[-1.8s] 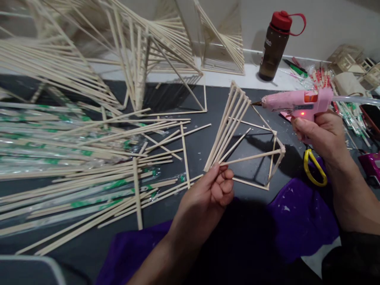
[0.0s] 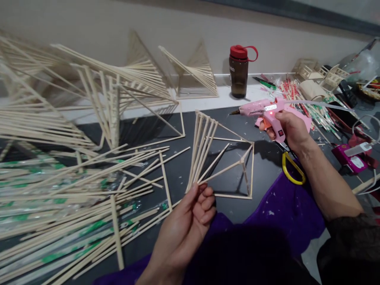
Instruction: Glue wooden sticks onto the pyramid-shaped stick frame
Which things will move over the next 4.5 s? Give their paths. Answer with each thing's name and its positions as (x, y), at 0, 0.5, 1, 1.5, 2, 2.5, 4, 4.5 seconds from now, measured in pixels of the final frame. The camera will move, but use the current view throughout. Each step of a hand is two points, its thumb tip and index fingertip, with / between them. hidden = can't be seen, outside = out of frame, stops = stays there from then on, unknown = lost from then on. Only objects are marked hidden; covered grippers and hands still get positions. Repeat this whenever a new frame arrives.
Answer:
pink hot glue gun: (267, 109) (266, 110) (264, 114) (260, 114) (259, 115) (260, 115) (286, 111) (287, 118)
right hand: (272, 115)/(265, 122) (271, 117)/(264, 123) (261, 122)/(259, 127) (256, 125)/(261, 138) (255, 126)/(261, 138) (255, 126)/(261, 138) (291, 119)/(290, 117) (296, 136)/(289, 127)

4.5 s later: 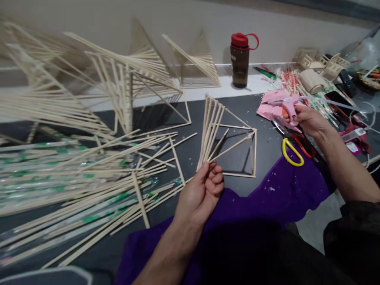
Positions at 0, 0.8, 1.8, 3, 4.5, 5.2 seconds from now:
pyramid-shaped stick frame: (227, 141) (227, 141) (227, 141) (242, 140) stops
single wooden stick: (218, 145) (218, 148) (229, 139) (245, 142) (241, 135) (240, 136)
left hand: (209, 165)/(214, 165) (212, 165)/(217, 166) (214, 168)/(221, 166) (234, 119)/(228, 123) (244, 117)/(238, 119) (243, 117)/(238, 121)
right hand: (293, 122)/(287, 113) (255, 151)/(254, 155) (230, 146)/(225, 144) (242, 149)/(245, 146) (235, 140)/(236, 139) (232, 139)/(237, 141)

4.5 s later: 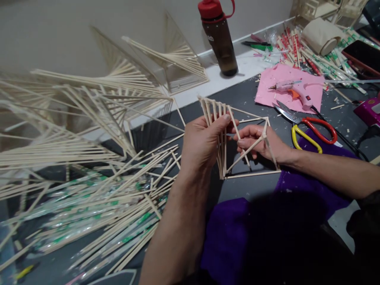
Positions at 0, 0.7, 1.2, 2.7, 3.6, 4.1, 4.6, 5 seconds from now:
single wooden stick: (239, 136) (237, 138) (236, 142) (235, 137) (232, 139) (228, 139) stops
right hand: (232, 145)/(235, 141) (228, 145)/(236, 144) (226, 143)/(236, 143) (228, 139)/(235, 143) (222, 142)/(234, 147) (224, 142)/(233, 145) (227, 143)/(231, 146) (259, 152)/(252, 152)

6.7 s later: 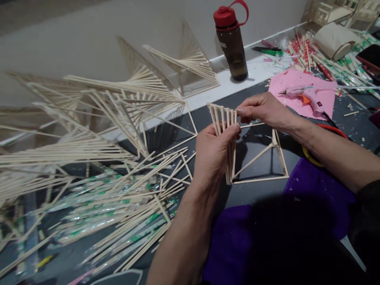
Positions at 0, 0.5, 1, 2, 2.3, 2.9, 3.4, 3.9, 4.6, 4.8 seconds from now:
left hand: (242, 124)/(237, 127) (242, 124)/(237, 129) (242, 124)/(237, 128) (242, 123)/(237, 127) (243, 123)/(239, 127) (245, 142)/(243, 138) (242, 168)/(241, 162) (247, 169)/(246, 164) (244, 174)/(243, 170) (245, 176)/(243, 171)
right hand: (231, 112)/(236, 118) (231, 112)/(238, 119) (234, 112)/(238, 119) (229, 110)/(240, 122) (229, 112)/(237, 121) (234, 109)/(243, 120) (232, 109)/(244, 120) (234, 110)/(247, 121) (231, 111)/(246, 120) (230, 111)/(244, 121)

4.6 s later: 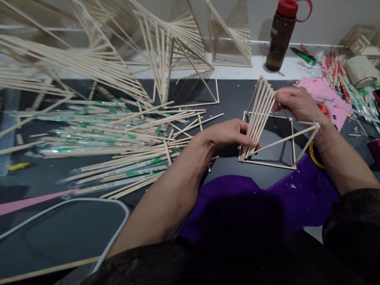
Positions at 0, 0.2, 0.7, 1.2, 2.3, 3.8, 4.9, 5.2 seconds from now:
right hand: (270, 91)/(275, 105) (269, 91)/(274, 105) (269, 93)/(274, 105) (272, 95)/(274, 107) (274, 95)/(275, 109) (273, 95)/(276, 107) (276, 91)/(277, 108) (277, 94)/(276, 107)

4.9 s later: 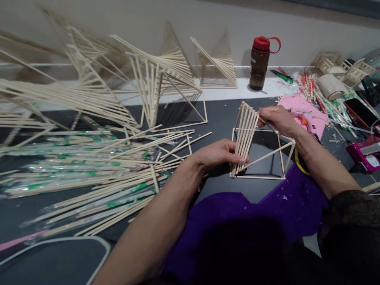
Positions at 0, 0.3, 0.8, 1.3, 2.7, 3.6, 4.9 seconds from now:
pyramid-shaped stick frame: (259, 144) (259, 144) (259, 144) (259, 144) (260, 148) (257, 154) (257, 146)
left hand: (249, 164)/(246, 162) (249, 165)/(246, 163) (251, 164)/(247, 163) (250, 164)/(246, 162) (248, 165)/(244, 164) (239, 169)/(233, 169) (245, 164)/(239, 164)
right hand: (257, 111)/(261, 124) (258, 113)/(259, 123) (256, 113)/(260, 125) (255, 114)/(259, 124) (249, 112)/(254, 121) (252, 119)/(262, 130) (251, 103)/(249, 119)

